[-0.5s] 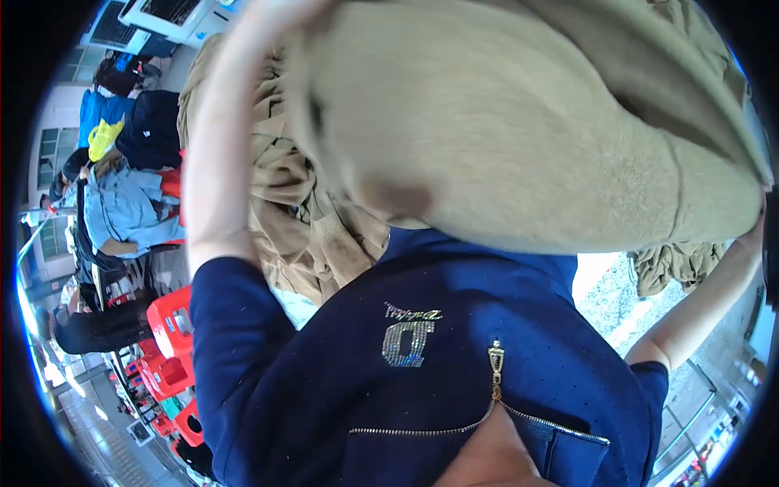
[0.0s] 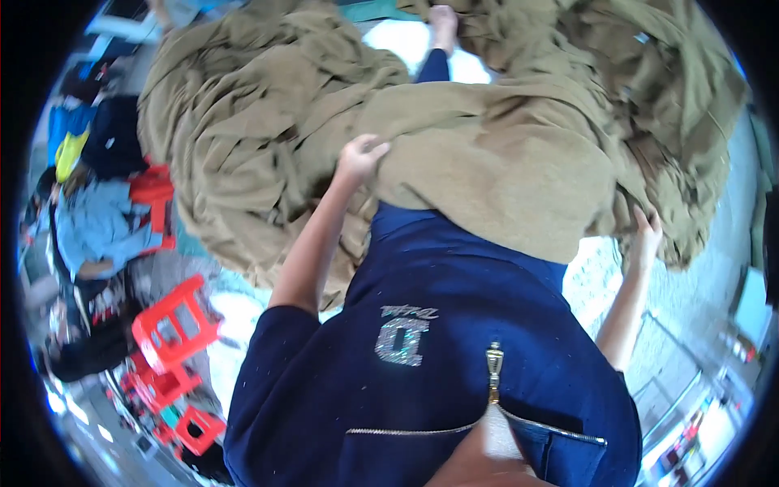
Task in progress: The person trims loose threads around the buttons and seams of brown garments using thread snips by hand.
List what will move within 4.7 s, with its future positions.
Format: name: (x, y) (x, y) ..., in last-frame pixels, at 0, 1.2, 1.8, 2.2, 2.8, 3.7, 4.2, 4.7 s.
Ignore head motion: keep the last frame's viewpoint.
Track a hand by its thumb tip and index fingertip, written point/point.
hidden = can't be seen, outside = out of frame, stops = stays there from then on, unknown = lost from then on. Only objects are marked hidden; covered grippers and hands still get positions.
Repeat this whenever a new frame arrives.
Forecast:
brown buttoned cardigan: (493, 164) (517, 169) (509, 171) (534, 168) (500, 160) stops
black thread snips: hidden (636, 194) (559, 237) (558, 252) (524, 226) (534, 207) (527, 200) (535, 189)
left hand: (381, 145)/(371, 137) (334, 105)/(342, 96) (405, 130)/(408, 123) (544, 179)/(542, 168) (495, 154)/(496, 152) (490, 168)/(494, 164) (483, 162)/(483, 157) (489, 187)/(487, 169)
right hand: (637, 206)/(641, 197) (621, 180)/(621, 178) (559, 216)/(563, 208) (547, 211)/(557, 205) (515, 186)/(522, 180) (514, 185)/(513, 172) (510, 185)/(504, 173) (513, 182)/(516, 166)

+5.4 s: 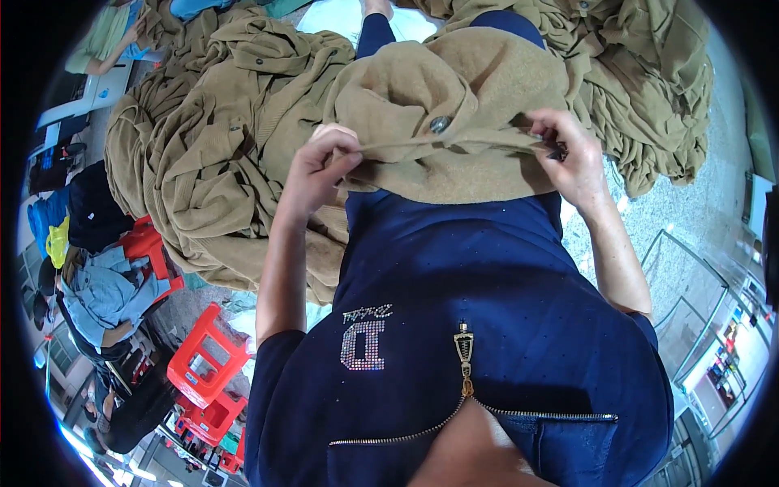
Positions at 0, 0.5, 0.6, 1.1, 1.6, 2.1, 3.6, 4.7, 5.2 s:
brown buttoned cardigan: (444, 119) (436, 115) (434, 114) (432, 116) (437, 119) (424, 117) (448, 107) (440, 107) (450, 102)
black thread snips: (554, 150) (492, 199) (481, 193) (487, 135) (544, 148) (504, 176) (525, 199) (506, 133) (496, 129)
left hand: (358, 155)/(357, 150) (416, 121)/(424, 111) (418, 131)/(422, 117) (425, 143)/(420, 131) (353, 168)/(349, 155) (381, 123)/(394, 120) (496, 127)/(494, 127) (444, 150)/(440, 126) (436, 128)/(429, 118)
right hand: (542, 146)/(536, 129) (466, 149)/(460, 136) (457, 149)/(456, 139) (454, 139)/(456, 118) (529, 142)/(522, 123) (490, 155)/(471, 133) (506, 164)/(514, 156) (479, 133)/(483, 124) (479, 127)/(480, 115)

